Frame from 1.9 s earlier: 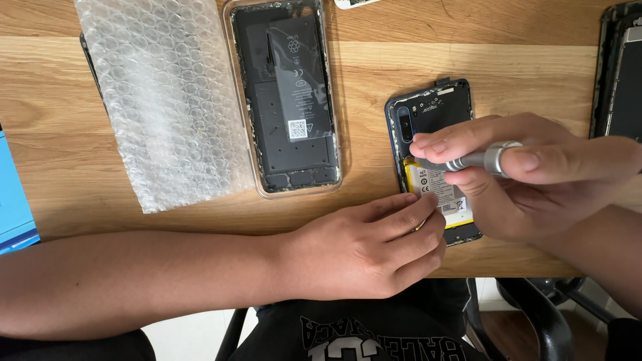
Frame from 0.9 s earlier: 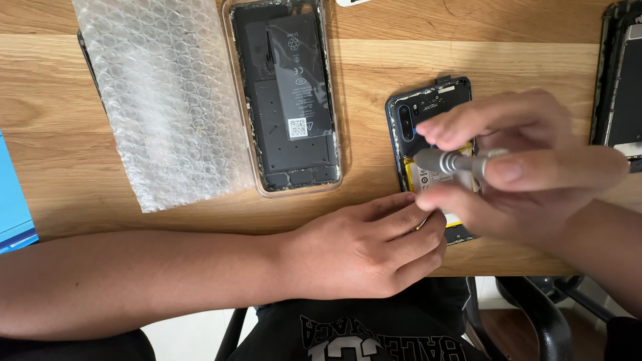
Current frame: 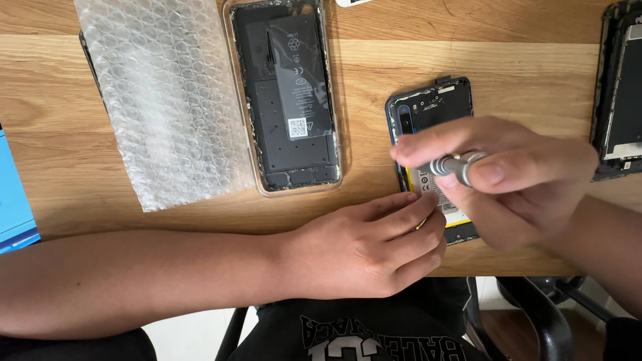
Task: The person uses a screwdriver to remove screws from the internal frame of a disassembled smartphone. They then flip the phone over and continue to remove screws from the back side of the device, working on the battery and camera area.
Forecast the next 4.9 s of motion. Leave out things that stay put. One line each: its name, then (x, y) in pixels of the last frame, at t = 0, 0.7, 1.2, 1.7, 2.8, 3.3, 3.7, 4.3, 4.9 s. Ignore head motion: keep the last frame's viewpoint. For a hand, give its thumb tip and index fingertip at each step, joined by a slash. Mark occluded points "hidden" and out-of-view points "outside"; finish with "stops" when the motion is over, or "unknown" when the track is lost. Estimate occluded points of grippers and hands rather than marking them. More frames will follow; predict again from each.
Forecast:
silver precision screwdriver: (446, 165) (475, 122) (468, 113) (465, 100) (470, 114) (591, 66) (601, 74) (590, 73) (525, 109)
opened smartphone with yellow-edged battery: (433, 163) (440, 156) (444, 136) (445, 138) (446, 138) (457, 142) stops
left hand: (435, 244)/(433, 237) (438, 241)/(437, 234) (441, 219)/(434, 213) (442, 220)/(449, 210) (442, 221)/(447, 213) (400, 115)/(417, 112) (405, 92)/(399, 129) (436, 92)/(424, 113) (430, 190)/(436, 198)
right hand: (443, 172)/(481, 173) (473, 134)/(547, 86) (429, 138)/(509, 104) (463, 115)/(506, 81) (466, 114)/(508, 107) (566, 77)/outside (576, 90)/outside (575, 89)/outside (505, 123)/(601, 80)

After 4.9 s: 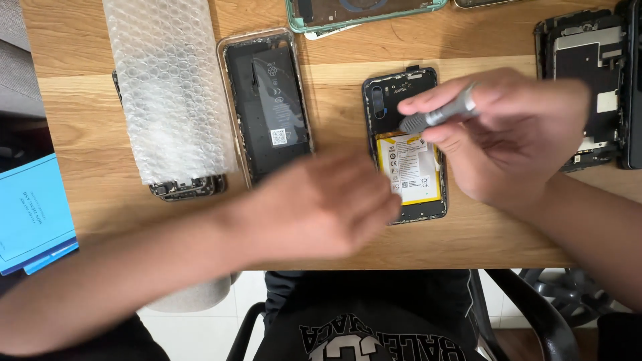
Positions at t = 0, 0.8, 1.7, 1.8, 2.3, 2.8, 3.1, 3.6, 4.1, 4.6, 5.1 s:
silver precision screwdriver: (437, 116) (409, 127) (404, 128) (402, 126) (396, 127) (398, 124) (394, 128) (396, 127) (400, 121) stops
left hand: (382, 187)/(385, 192) (385, 215)/(384, 213) (383, 211)/(388, 214) (386, 211)/(389, 213) stops
right hand: (431, 128)/(478, 92) (398, 129)/(431, 116) (403, 131)/(420, 120) (402, 135)/(420, 119) (373, 153)/(421, 115) (395, 137)/(422, 117) (393, 134)/(414, 119) (390, 148)/(425, 124) (378, 144)/(426, 111) (398, 125)/(416, 110) (397, 121)/(424, 111)

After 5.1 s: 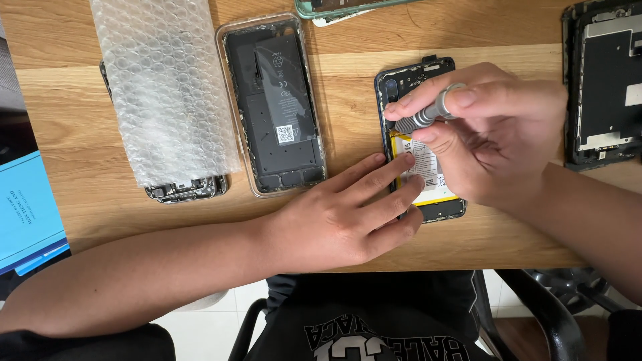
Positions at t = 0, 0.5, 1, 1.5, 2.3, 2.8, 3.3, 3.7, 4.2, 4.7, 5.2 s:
silver precision screwdriver: (423, 117) (425, 116) (430, 118) (426, 120) (426, 122) (434, 123) (505, 119) (557, 100) (619, 48) (627, 42) outside
left hand: (409, 216)/(411, 216) (411, 216)/(411, 216) (410, 216)/(411, 216) (410, 217)/(411, 216) (410, 217)/(412, 216) (412, 220)/(410, 218) (418, 206)/(405, 162) (407, 175)/(407, 166) (343, 44)/(336, 68) (352, 51)/(353, 64) (431, 160)/(425, 152)
right hand: (418, 116)/(455, 106) (424, 122)/(454, 98) (432, 121)/(455, 107) (431, 124)/(454, 107) (431, 127)/(457, 111) (438, 126)/(484, 110) (497, 130)/(609, 59) (544, 110)/(586, 58) (605, 64)/(600, 30) (621, 57)/(616, 20) outside

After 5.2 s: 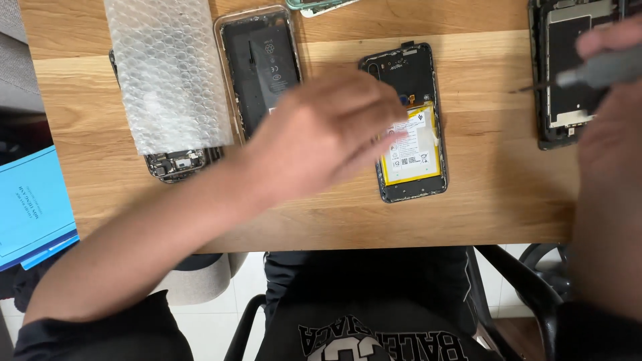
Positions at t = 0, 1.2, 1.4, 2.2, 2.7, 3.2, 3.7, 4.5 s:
silver precision screwdriver: (597, 72) (529, 62) (496, 70) (443, 83) (434, 85) (435, 91) (427, 91) (431, 82)
left hand: (401, 122)/(398, 118) (400, 186)/(410, 178) (402, 203)/(399, 130) (392, 176)/(395, 85) (390, 177)/(393, 85) stops
right hand: outside/(606, 42) (494, 67)/(528, 54) (469, 71)/(515, 51) (431, 90)/(486, 48) (426, 100)/(469, 57) (415, 98)/(461, 74) (423, 105)/(453, 66) (420, 86)/(476, 55)

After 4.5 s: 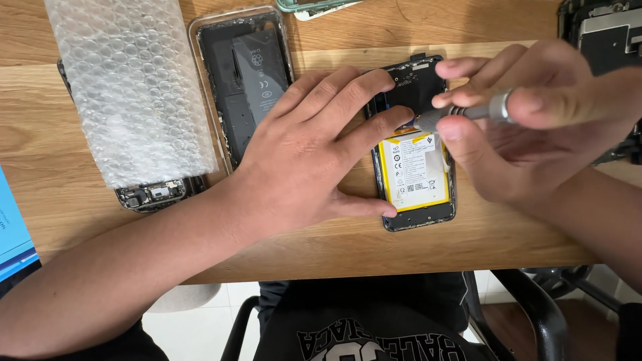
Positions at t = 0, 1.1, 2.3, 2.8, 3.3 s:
silver precision screwdriver: (458, 114) (464, 114) (452, 138) (461, 130) (449, 129)
right hand: (440, 111)/(527, 96) (442, 101)/(495, 98) (442, 139)/(501, 140) (458, 140)/(508, 123) (416, 156)/(487, 115)

